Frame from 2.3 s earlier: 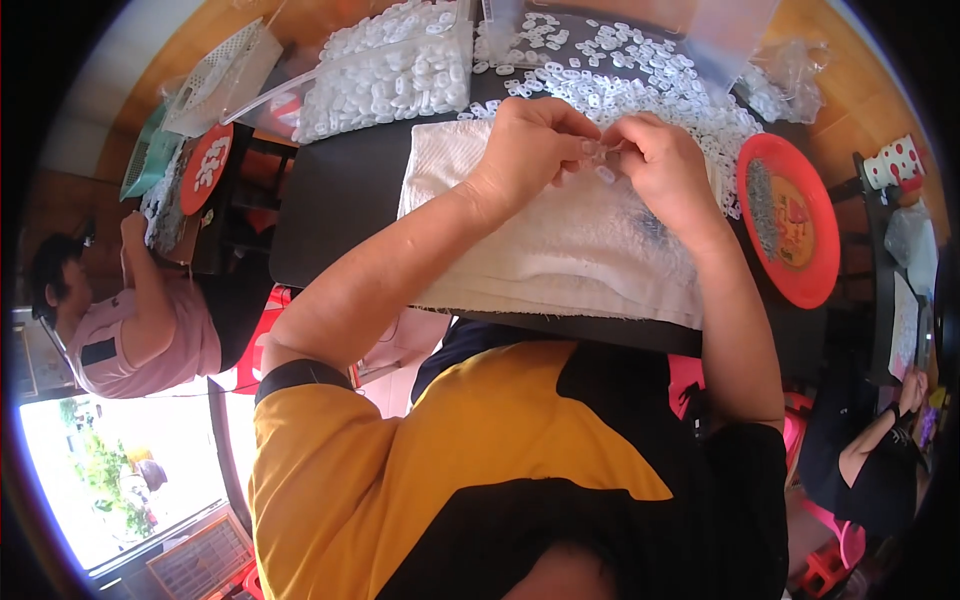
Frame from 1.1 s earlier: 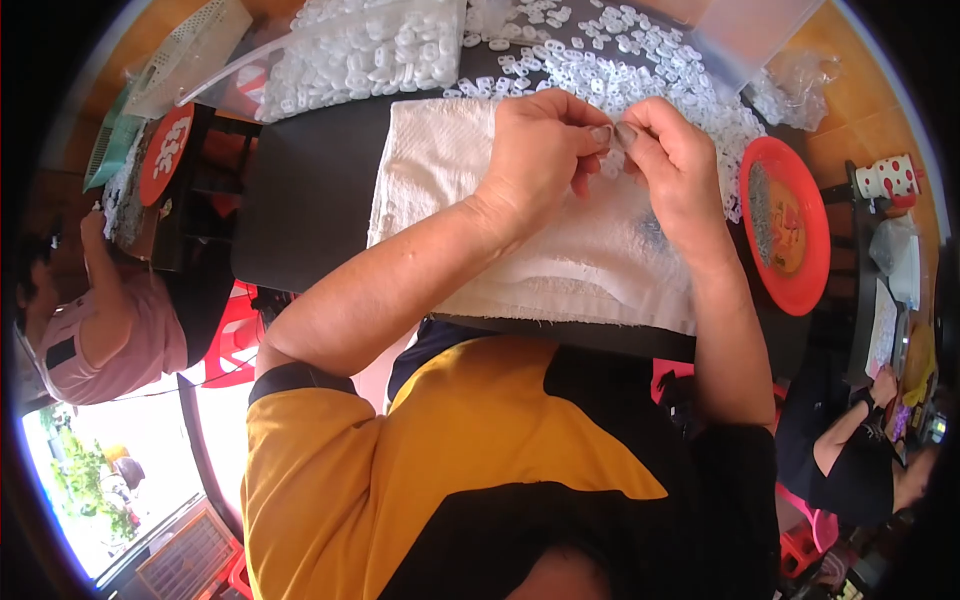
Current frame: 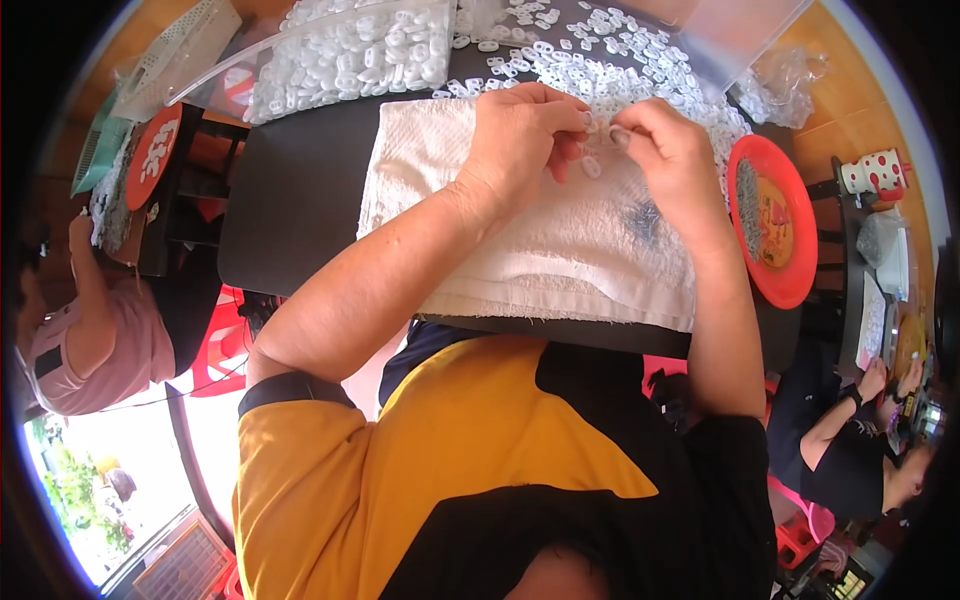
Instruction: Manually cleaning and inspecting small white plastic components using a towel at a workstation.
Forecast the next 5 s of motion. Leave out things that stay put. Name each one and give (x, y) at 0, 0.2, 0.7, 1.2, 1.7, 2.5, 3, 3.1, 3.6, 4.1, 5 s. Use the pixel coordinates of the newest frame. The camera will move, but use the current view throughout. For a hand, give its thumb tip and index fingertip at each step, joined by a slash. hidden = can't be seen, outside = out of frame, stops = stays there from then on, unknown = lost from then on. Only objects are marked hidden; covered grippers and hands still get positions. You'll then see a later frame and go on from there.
white oval plastic cap: (618, 135) (625, 119) (621, 116) (607, 120) (606, 114) (629, 127) (622, 126) (624, 128) (619, 129) (620, 124) (623, 131)
white slotted plastic plate: (590, 120) (598, 122) (604, 122) (603, 123) (601, 118) (624, 130) stops
left hand: (578, 116)/(583, 115) (587, 116)/(591, 117) (593, 119)/(596, 117) (596, 118)/(595, 116) (594, 116)/(592, 114) (630, 155)/(636, 117) (629, 152)/(634, 120) (629, 150)/(634, 119) (614, 145)/(626, 111) (630, 149)/(633, 107) (641, 156)/(625, 135)
right hand: (622, 136)/(616, 128) (633, 117)/(620, 114) (635, 114)/(618, 109) (622, 120)/(606, 111) (622, 116)/(606, 106) (646, 121)/(632, 132) (644, 116)/(624, 134) (645, 117)/(626, 133) (639, 121)/(627, 133) (644, 112)/(626, 126) (645, 119)/(626, 140)

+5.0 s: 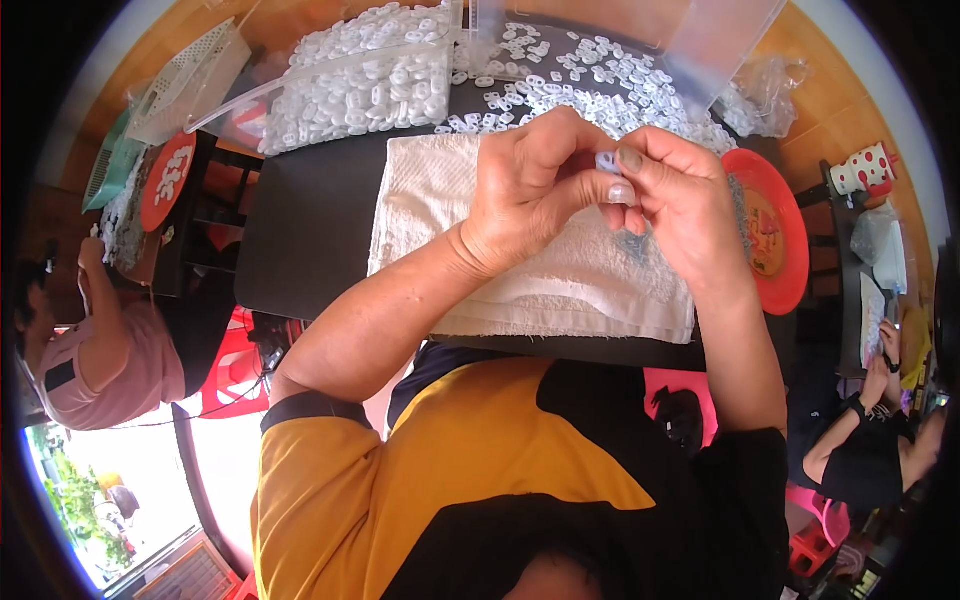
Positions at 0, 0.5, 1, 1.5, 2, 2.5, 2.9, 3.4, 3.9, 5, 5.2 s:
white oval plastic cap: (607, 160) (604, 169) (617, 141) (609, 152) (616, 155) (599, 204) stops
white oval plastic cap: (582, 194) (582, 194) (582, 194) (582, 194) (582, 194) (582, 194) (582, 194) (582, 194) (585, 195) (609, 143) (605, 149)
white slotted plastic plate: (606, 163) (603, 172) (613, 145) (604, 156) (599, 157) (588, 142) (603, 154) (585, 145) (566, 130) (597, 150) (599, 154)
left hand: (624, 182)/(609, 164) (620, 191)/(608, 174) (608, 154)/(600, 144) (601, 160)/(602, 162) (588, 159)/(586, 159) (582, 143)/(582, 152) (593, 153)/(592, 155) (575, 141)/(577, 140) (557, 128)/(559, 132) (588, 149)/(587, 151) (592, 150)/(591, 152)
right hand: (627, 147)/(611, 168) (622, 160)/(606, 177) (632, 145)/(619, 152) (617, 159)/(609, 146) (630, 160)/(618, 150) (627, 143)/(623, 135) (617, 153)/(616, 153) (606, 152)/(604, 153) (601, 187)/(597, 180) (624, 151)/(612, 136) (620, 154)/(607, 139)

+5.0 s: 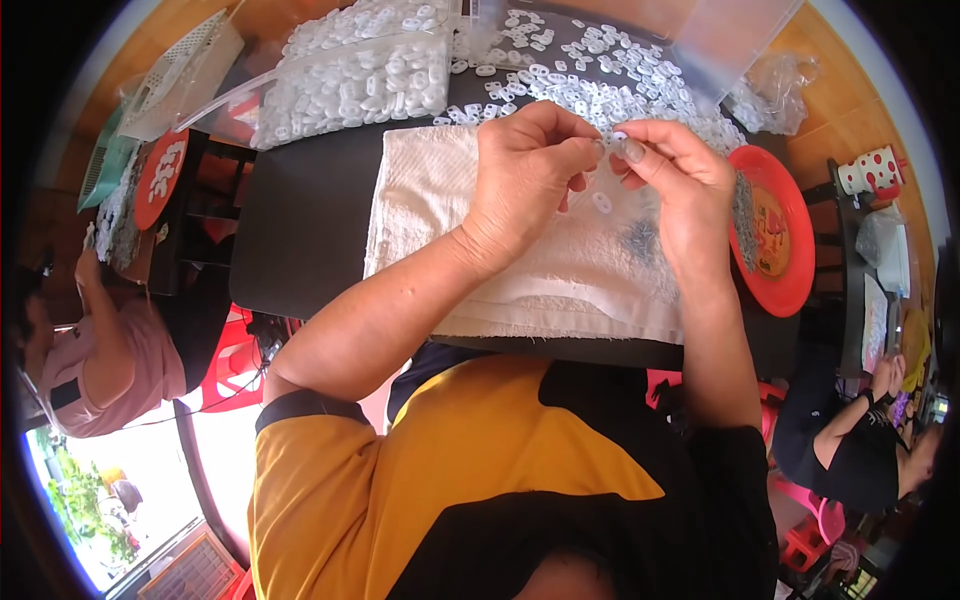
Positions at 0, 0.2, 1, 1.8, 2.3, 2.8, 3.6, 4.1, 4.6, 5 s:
white oval plastic cap: (617, 138) (612, 144) (618, 153) (619, 150) (627, 159) (617, 172) (623, 157) (621, 162) hidden hidden
white slotted plastic plate: (603, 144) (606, 148) (610, 157) (612, 155) (622, 162) (612, 174) (617, 158) (616, 164) hidden hidden
left hand: (594, 143)/(593, 145) (598, 145)/(597, 147) (609, 167)/(611, 140) (622, 171)/(620, 134) (631, 189)/(629, 150) (632, 196)/(627, 170) (624, 183)/(621, 144) (625, 176)/(615, 149) outside (608, 154)/(604, 148)
right hand: (632, 146)/(619, 129) (628, 149)/(614, 133) (637, 146)/(621, 146) (640, 144)/(621, 151) (642, 149)/(620, 163) (632, 163)/(614, 181) (639, 151)/(625, 166) (636, 155)/(625, 170) (643, 172)/(639, 165) (641, 165)/(642, 163)

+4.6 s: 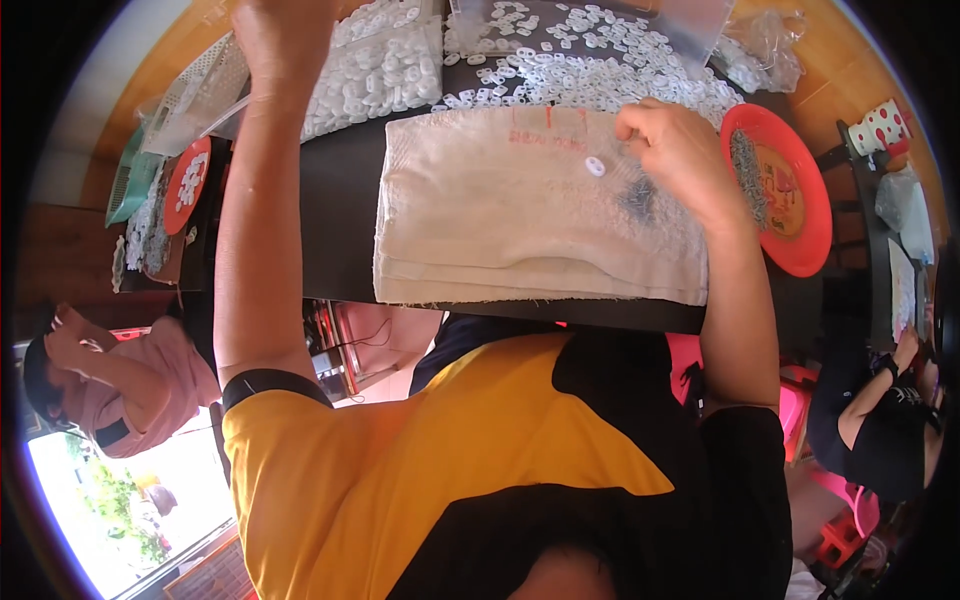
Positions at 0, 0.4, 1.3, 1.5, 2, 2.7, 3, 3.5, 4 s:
left hand: outside (595, 119)/(592, 116) (602, 133)/(608, 144) (598, 127)/(607, 135) (593, 124)/(603, 133) (494, 84)/(492, 82) (513, 78)/(511, 73) (592, 109)/(595, 110) (600, 116)/(597, 116)
right hand: (639, 138)/(634, 132) (634, 131)/(636, 128) (629, 132)/(616, 113) (634, 120)/(623, 111) (619, 126)/(617, 131) (620, 126)/(615, 119) (620, 124)/(619, 118) (615, 105)/(610, 104) (617, 108)/(612, 104)

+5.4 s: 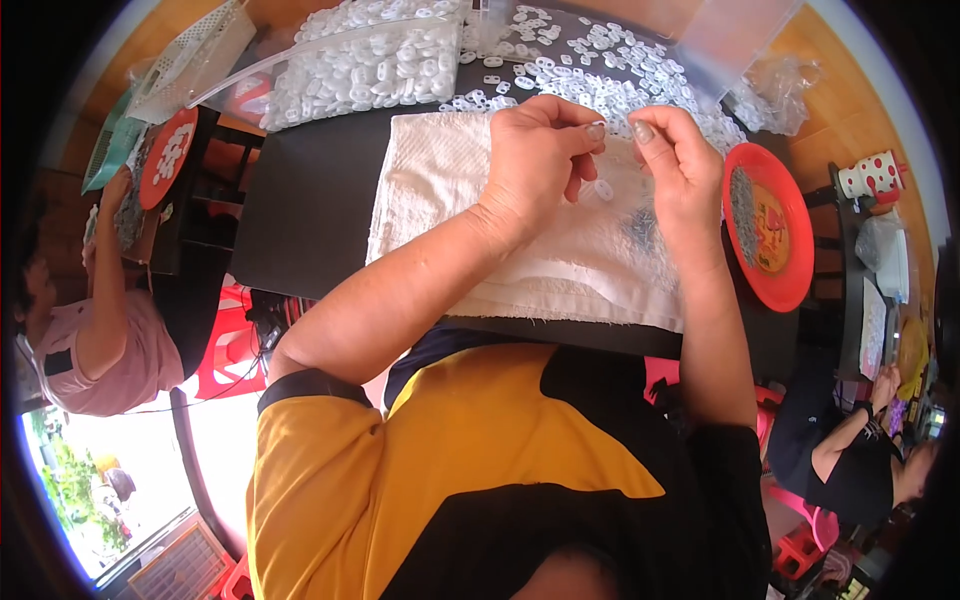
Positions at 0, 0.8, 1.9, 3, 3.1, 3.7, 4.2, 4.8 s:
white oval plastic cap: (603, 189) (603, 189) (591, 179) (634, 130) (633, 129) (617, 130) (625, 131) (635, 152)
white slotted plastic plate: (605, 129) (603, 136) (591, 117) (600, 119) (602, 121) (612, 133) (619, 133) (628, 156)
left hand: (600, 130)/(598, 128) (597, 134)/(596, 139) (578, 110)/(584, 117) (587, 114)/(591, 118) (593, 119)/(593, 122) (607, 130)/(604, 133) (609, 130)/(609, 131) (640, 171)/(643, 133)
right hand: (636, 129)/(638, 127) (617, 135)/(612, 140) (611, 185)/(604, 180) (638, 131)/(629, 113) (643, 129)/(634, 111) (629, 135)/(627, 115) (642, 129)/(629, 127) (650, 143)/(632, 152)

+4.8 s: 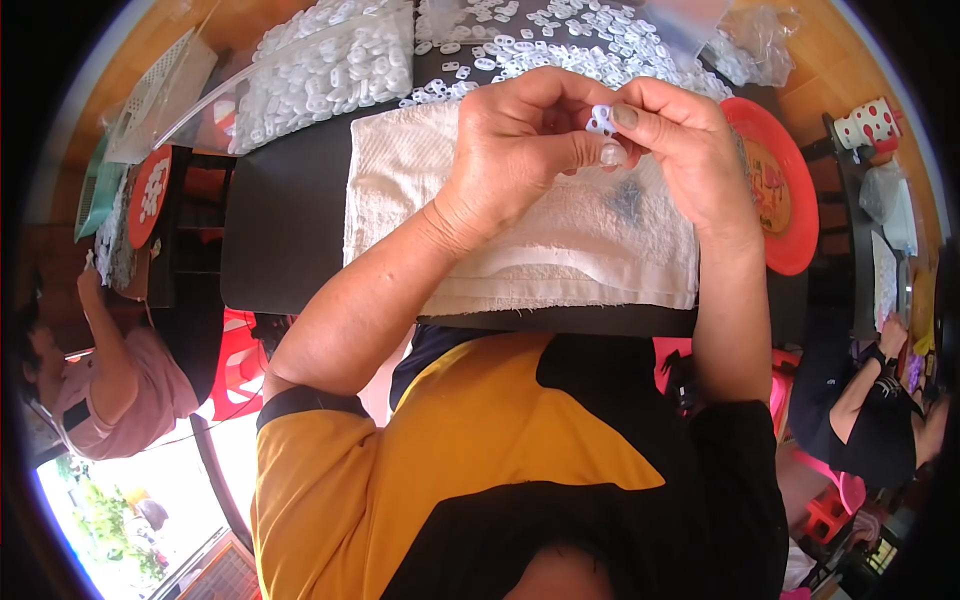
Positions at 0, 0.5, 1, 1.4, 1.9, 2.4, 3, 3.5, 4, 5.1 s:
white oval plastic cap: (602, 118) (596, 121) (586, 127) (595, 114) (533, 56) (599, 128) (591, 123) (603, 123) stops
white slotted plastic plate: (597, 124) (593, 126) (584, 132) (593, 119) (532, 59) (599, 130) (591, 126) (603, 127) stops
left hand: (611, 139)/(609, 96) (615, 148)/(606, 113) (613, 149)/(595, 130) (600, 140)/(594, 107) (555, 69)/(535, 59) (595, 138)/(594, 121) (594, 141)/(589, 109) (607, 148)/(602, 117) (611, 152)/(599, 126) (613, 148)/(599, 115)
right hand: (618, 106)/(602, 119) (615, 106)/(595, 126) (608, 118)/(590, 138) (618, 96)/(601, 118) (626, 95)/(620, 108) (618, 102)/(600, 123) (604, 113)/(600, 124) (622, 109)/(615, 121) (618, 112)/(604, 125) (626, 105)/(604, 119)

